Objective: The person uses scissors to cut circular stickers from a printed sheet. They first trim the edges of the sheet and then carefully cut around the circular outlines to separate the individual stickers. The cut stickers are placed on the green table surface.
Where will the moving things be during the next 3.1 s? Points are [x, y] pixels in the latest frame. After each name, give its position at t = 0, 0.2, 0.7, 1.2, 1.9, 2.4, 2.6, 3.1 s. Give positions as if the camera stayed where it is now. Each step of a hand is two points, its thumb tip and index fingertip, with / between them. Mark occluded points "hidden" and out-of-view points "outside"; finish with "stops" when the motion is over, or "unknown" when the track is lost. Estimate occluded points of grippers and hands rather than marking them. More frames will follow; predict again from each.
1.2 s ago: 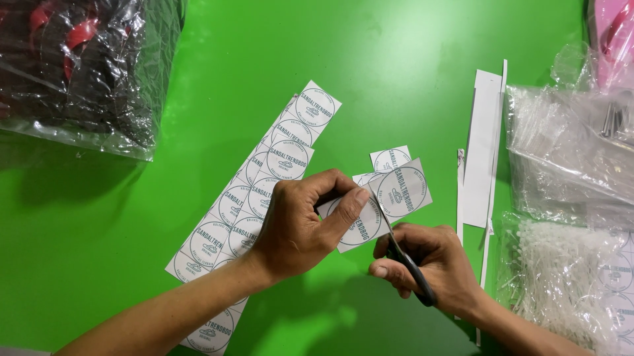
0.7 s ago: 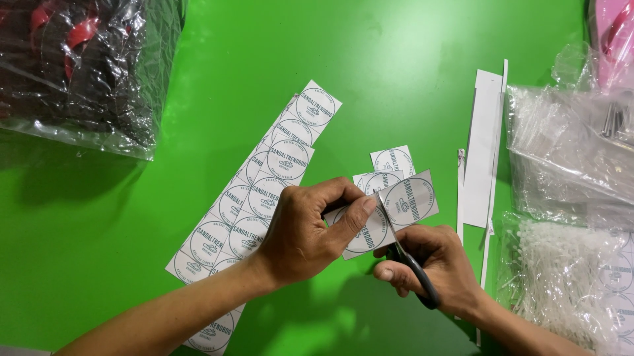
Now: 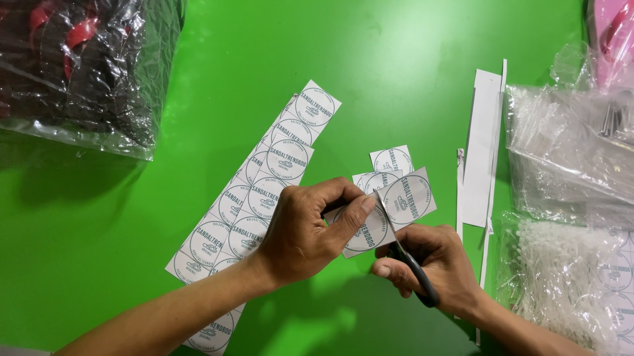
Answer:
black-handled scissors: [403, 254] [402, 254] [402, 252] [401, 251] [397, 244] [428, 222] [439, 207] [455, 197]
white sticker with round logo: [407, 199] [407, 199] [407, 198] [405, 198] [397, 190] [384, 186] hidden hidden
white sticker with round logo: [364, 228] [364, 229] [364, 228] [363, 227] [360, 219] [366, 223] [379, 202] [376, 196]
left hand: [371, 203]/[360, 220] [371, 202]/[361, 221] [371, 203]/[362, 219] [370, 201]/[364, 218] [366, 193]/[357, 210] [376, 202]/[374, 215] [379, 210]/[377, 180] [386, 227]/[372, 146]
right hand: [376, 267]/[382, 268] [376, 268]/[382, 268] [375, 266]/[384, 270] [374, 266]/[383, 269] [367, 255]/[389, 267] [383, 234]/[392, 206] [400, 216]/[410, 188] [416, 193]/[433, 170]

